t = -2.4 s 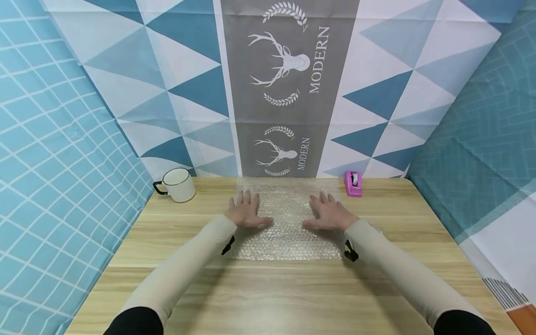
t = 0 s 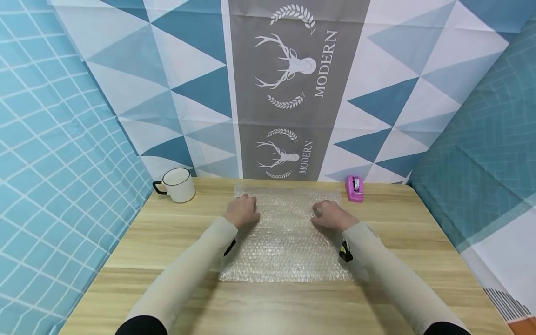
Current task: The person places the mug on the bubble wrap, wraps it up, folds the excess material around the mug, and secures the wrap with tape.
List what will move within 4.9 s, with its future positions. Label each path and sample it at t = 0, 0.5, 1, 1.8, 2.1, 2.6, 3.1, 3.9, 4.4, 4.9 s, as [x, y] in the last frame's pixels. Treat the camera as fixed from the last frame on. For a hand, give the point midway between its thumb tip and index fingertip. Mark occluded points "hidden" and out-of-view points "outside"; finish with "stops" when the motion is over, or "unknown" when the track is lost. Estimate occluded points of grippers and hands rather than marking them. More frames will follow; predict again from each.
clear bubble wrap sheet: [287, 233] [288, 239] [287, 245] [284, 250] stops
left hand: [248, 214] [248, 219] [248, 223] [244, 227] [244, 228] [244, 228] [244, 228] [239, 222] [210, 191] [185, 180]
right hand: [308, 216] [309, 222] [309, 226] [307, 232] [310, 223] [318, 212] [318, 218] stops

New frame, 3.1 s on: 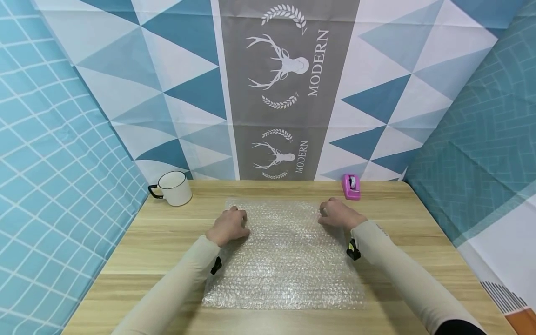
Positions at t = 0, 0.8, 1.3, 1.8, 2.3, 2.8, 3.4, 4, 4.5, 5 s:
white mug with black rim and handle: [174, 188] [174, 188] [174, 188] [174, 186] [176, 188] [179, 192] [188, 197] [210, 197] [232, 203] [257, 215]
left hand: [241, 230] [236, 224] [206, 193] [180, 183] [176, 191] [176, 198] [183, 204] [205, 203] [228, 213] [252, 225]

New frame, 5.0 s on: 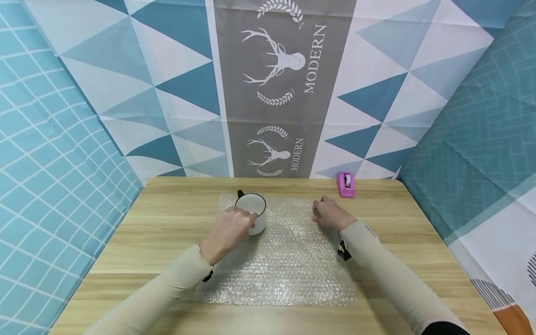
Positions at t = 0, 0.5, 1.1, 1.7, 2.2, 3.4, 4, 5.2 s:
white mug with black rim and handle: [251, 213] [272, 222] [278, 226] stops
left hand: [246, 224] [267, 233] [272, 238] [275, 235] [277, 232] [231, 185] [217, 184] [221, 198]

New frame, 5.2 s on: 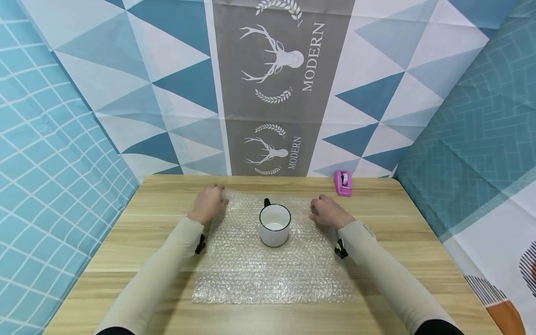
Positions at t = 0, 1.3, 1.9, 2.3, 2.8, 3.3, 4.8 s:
left hand: [219, 196] [247, 201] [270, 205] [262, 214] [263, 224] stops

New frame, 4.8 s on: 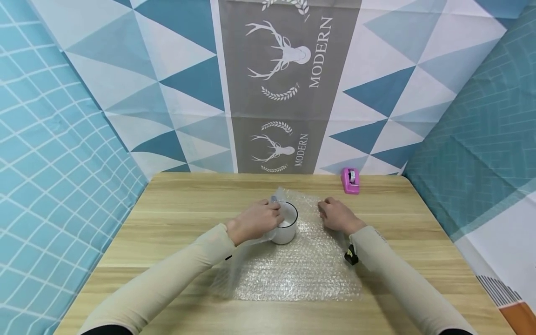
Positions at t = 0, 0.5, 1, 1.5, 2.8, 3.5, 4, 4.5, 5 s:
clear bubble wrap sheet: [287, 246] [288, 246] [289, 246] [289, 247] [287, 246] [281, 241] [274, 238] stops
right hand: [316, 211] [321, 220] [329, 250] [341, 286] [344, 264] [327, 232] [307, 218] [289, 215] [291, 209]

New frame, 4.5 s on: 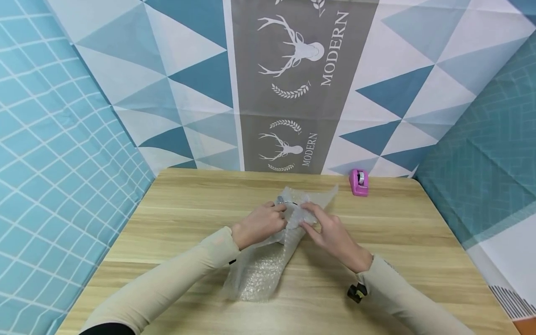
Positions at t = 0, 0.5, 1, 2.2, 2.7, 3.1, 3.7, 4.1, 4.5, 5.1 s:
left hand: [275, 226] [276, 226] [279, 224] [275, 214] [280, 220] [282, 225] [282, 225] [282, 224] [276, 224] [277, 224]
right hand: [297, 216] [299, 211] [296, 225] [288, 224] [293, 232] [293, 235] [290, 230] [284, 234] [266, 262] [239, 302]

